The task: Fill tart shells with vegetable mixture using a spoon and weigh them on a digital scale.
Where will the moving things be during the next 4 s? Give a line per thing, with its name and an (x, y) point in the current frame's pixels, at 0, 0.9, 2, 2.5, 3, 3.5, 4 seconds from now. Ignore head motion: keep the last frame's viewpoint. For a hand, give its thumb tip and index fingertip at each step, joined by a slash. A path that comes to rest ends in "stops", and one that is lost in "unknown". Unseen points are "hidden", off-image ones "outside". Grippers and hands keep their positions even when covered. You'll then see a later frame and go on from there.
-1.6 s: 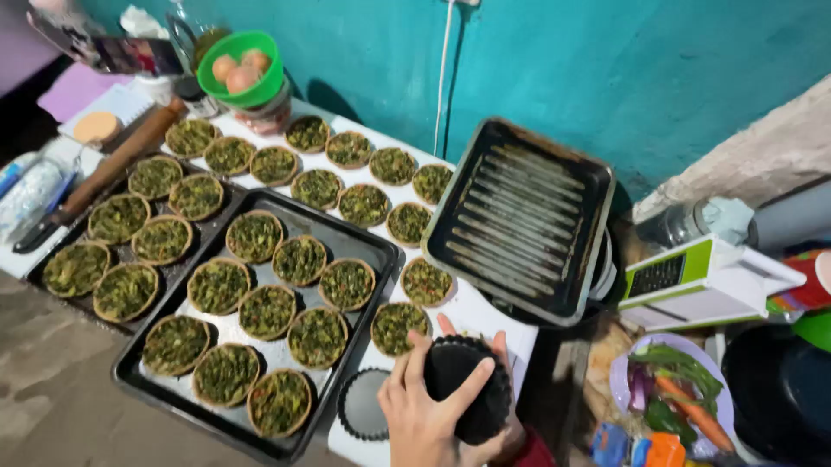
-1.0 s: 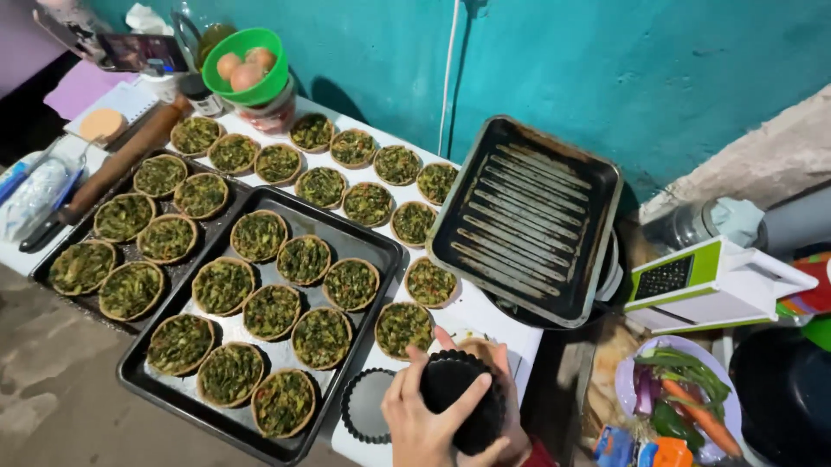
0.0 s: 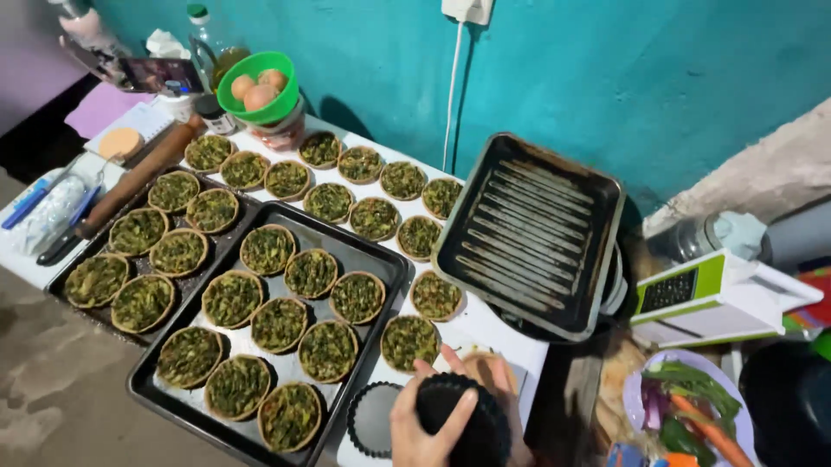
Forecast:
black fluted tart mold: (461, 418) (362, 390) (377, 403) (380, 407) (364, 411) (365, 417) (430, 340)
left hand: (470, 410)/(452, 372) (385, 405)/(338, 358) (372, 420)/(334, 394) (365, 433)/(341, 396) (364, 450)/(337, 415) (358, 424)/(334, 401) (393, 387)/(377, 331)
right hand: (501, 357)/(438, 348) (478, 366)/(467, 341) (486, 373)/(518, 341) (398, 413)/(401, 381) (371, 397)/(378, 372) (382, 399)/(390, 378) (457, 324)/(454, 307)

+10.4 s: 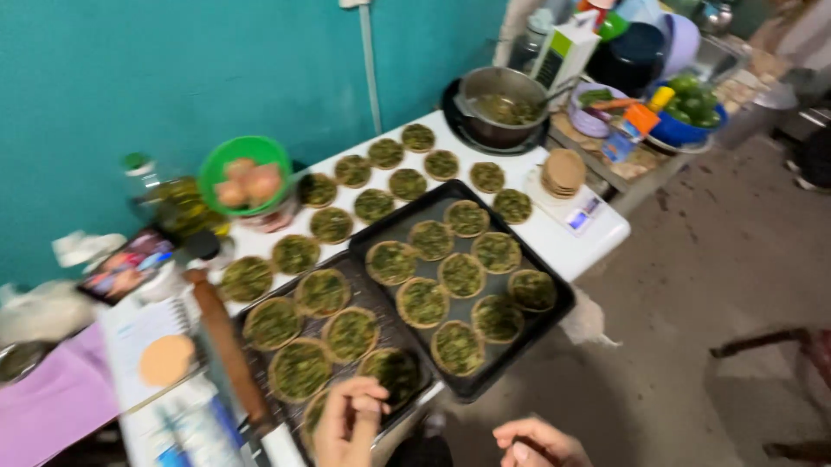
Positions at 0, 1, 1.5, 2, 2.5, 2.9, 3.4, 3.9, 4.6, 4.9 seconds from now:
digital kitchen scale: (571, 201) (571, 201) (571, 201) (571, 201) (571, 201) (571, 201) (571, 201) (571, 201) (490, 396) (499, 388)
right hand: (517, 443)/(508, 432) (621, 297)/(614, 292) (559, 300)/(550, 298) (559, 312)/(559, 308) (560, 313)/(558, 310) (585, 327)/(575, 327) (573, 363)/(560, 358) (577, 361)/(562, 357) (542, 361)/(530, 357) (557, 362)/(536, 360)

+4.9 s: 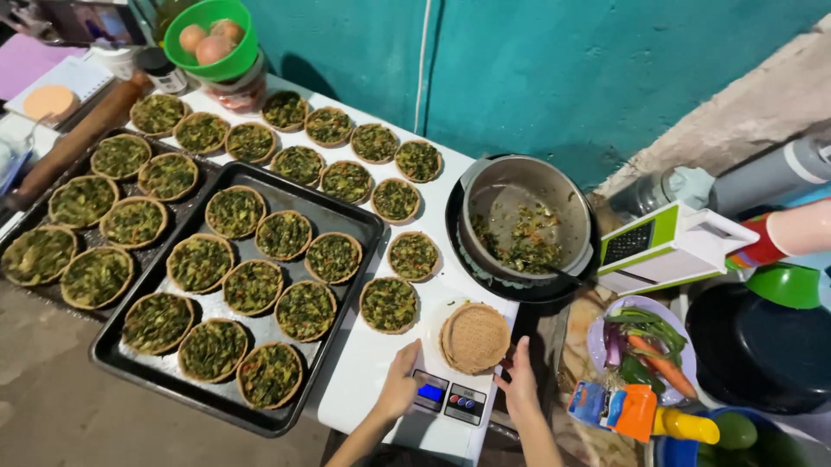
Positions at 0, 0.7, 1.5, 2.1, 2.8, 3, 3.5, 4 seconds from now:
single tart shell: (476, 336) (476, 336) (489, 331) (372, 381) (363, 382) (366, 374) (362, 374) (429, 336)
stack of empty tart shells: (471, 341) (471, 341) (486, 336) (371, 385) (361, 387) (363, 379) (360, 380) (371, 382)
digital kitchen scale: (457, 371) (462, 360) (465, 349) stops
left hand: (423, 376)/(417, 338) (423, 366)/(424, 328) (458, 336)/(454, 322) (337, 390)/(339, 370) (349, 400)/(325, 371) (347, 391)/(326, 360) (342, 373)/(334, 356) (401, 328)/(392, 326)
right hand: (525, 340)/(506, 338) (540, 329)/(511, 322) (515, 321)/(501, 322) (392, 384)/(392, 374) (477, 338)/(480, 330) (482, 361)/(509, 334) (469, 384)/(504, 329) (478, 392)/(512, 336)

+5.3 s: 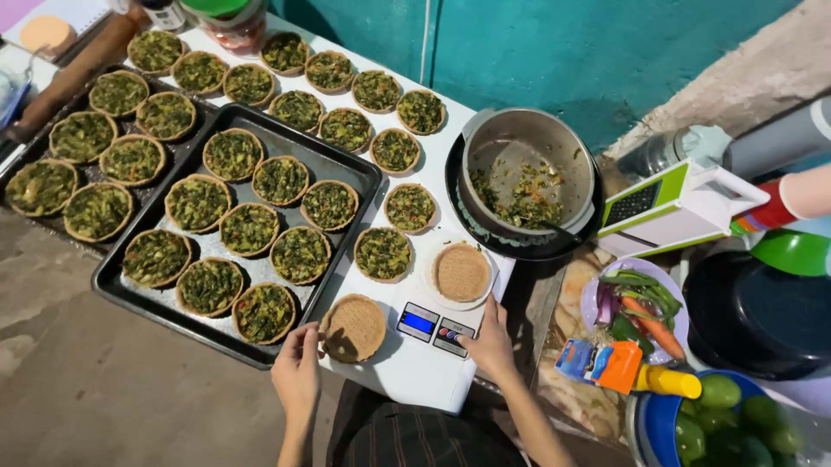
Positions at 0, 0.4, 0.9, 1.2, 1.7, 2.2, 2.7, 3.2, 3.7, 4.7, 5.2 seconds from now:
metal spoon with black handle: (565, 232) (565, 232) (544, 221) (567, 193) (553, 216) (552, 198) (538, 213) (535, 203) (544, 201) (548, 195) (500, 283)
left hand: (311, 330)/(316, 325) (311, 312)/(317, 307) (357, 296)/(359, 288) (438, 272)/(436, 253) (506, 255)/(492, 221) (505, 254)/(494, 223) (508, 250)/(497, 216) (505, 251)/(495, 221) (519, 263)/(515, 224) (403, 318)/(401, 296) (393, 326)/(388, 303)
right hand: (461, 338)/(496, 292) (480, 323)/(510, 290) (549, 216)/(564, 211) (591, 183)/(582, 182) (563, 216)/(555, 211) (558, 198)/(554, 195) (550, 211)/(544, 206) (550, 202)/(543, 200) (561, 195)/(555, 191) (561, 204)/(556, 192) (514, 293)/(515, 281)

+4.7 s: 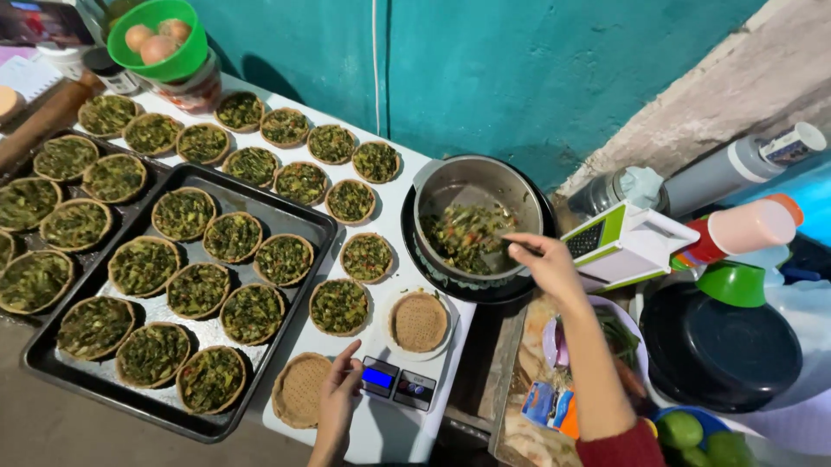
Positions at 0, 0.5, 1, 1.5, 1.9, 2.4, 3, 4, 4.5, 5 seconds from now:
metal spoon with black handle: (500, 240) (459, 329) (452, 333) (451, 342) (455, 340) (455, 344) (450, 344) (444, 346) (491, 264) (477, 260)
left hand: (361, 369)/(360, 345) (352, 377)/(349, 352) (368, 380)/(363, 358) (373, 383)/(371, 364) (371, 384)/(370, 364) (377, 391)/(375, 368) (380, 388)/(379, 366) (404, 371)/(395, 335) (412, 325)/(402, 292) (407, 342)/(397, 310)
right hand: (511, 250)/(506, 237) (470, 339)/(472, 327) (475, 362)/(461, 339) (474, 366)/(461, 344) (471, 360)/(461, 341) (472, 358)/(464, 342) (470, 361)/(458, 343) (463, 383)/(449, 352) (513, 284)/(511, 269) (499, 274)/(495, 264)

